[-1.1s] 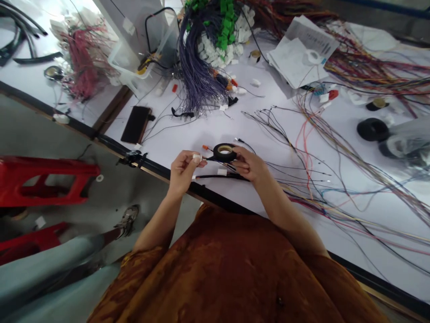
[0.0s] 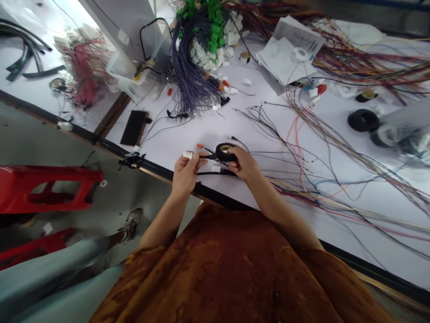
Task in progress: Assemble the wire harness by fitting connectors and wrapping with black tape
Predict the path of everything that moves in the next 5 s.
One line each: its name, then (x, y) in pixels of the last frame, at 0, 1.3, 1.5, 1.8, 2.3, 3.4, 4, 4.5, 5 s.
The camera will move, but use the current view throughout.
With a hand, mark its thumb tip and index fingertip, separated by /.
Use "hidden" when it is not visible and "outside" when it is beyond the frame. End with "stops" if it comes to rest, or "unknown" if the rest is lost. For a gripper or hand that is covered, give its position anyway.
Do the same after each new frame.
black tape roll: (226, 152) (225, 169) (224, 166) (220, 174) (221, 183) (223, 160) stops
multicolored wire harness with connectors: (228, 168) (236, 167) (235, 171) (230, 171) (231, 169) (238, 157) (236, 157) (236, 161) (232, 155)
left hand: (199, 153)/(201, 157) (212, 154)/(210, 155) (216, 172)/(216, 172) (211, 178)/(213, 181) (215, 173)/(217, 173) (234, 139)/(231, 145) (228, 141)/(226, 146) stops
right hand: (225, 150)/(225, 148) (234, 184)/(225, 174) (242, 163)/(235, 159) (221, 159)/(222, 159) (227, 153)/(227, 155) (233, 148)/(235, 151) (233, 149)/(235, 151) (233, 154)/(235, 157) (220, 133)/(223, 138)

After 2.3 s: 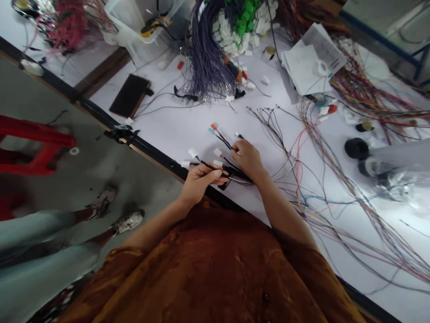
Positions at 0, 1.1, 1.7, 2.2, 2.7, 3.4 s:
black tape roll: (224, 182) (233, 159) stops
multicolored wire harness with connectors: (234, 169) (246, 158) (244, 158) (243, 162) (241, 156) (243, 153)
left hand: (221, 170)/(221, 170) (249, 139)/(242, 144) (242, 139)/(236, 144) (240, 143)/(238, 144) (243, 141)/(238, 146) (246, 143)/(239, 146)
right hand: (233, 150)/(232, 152) (243, 148)/(244, 152) (243, 149)/(244, 151) (242, 154)/(243, 157) (234, 129)/(236, 135) (236, 129)/(237, 135)

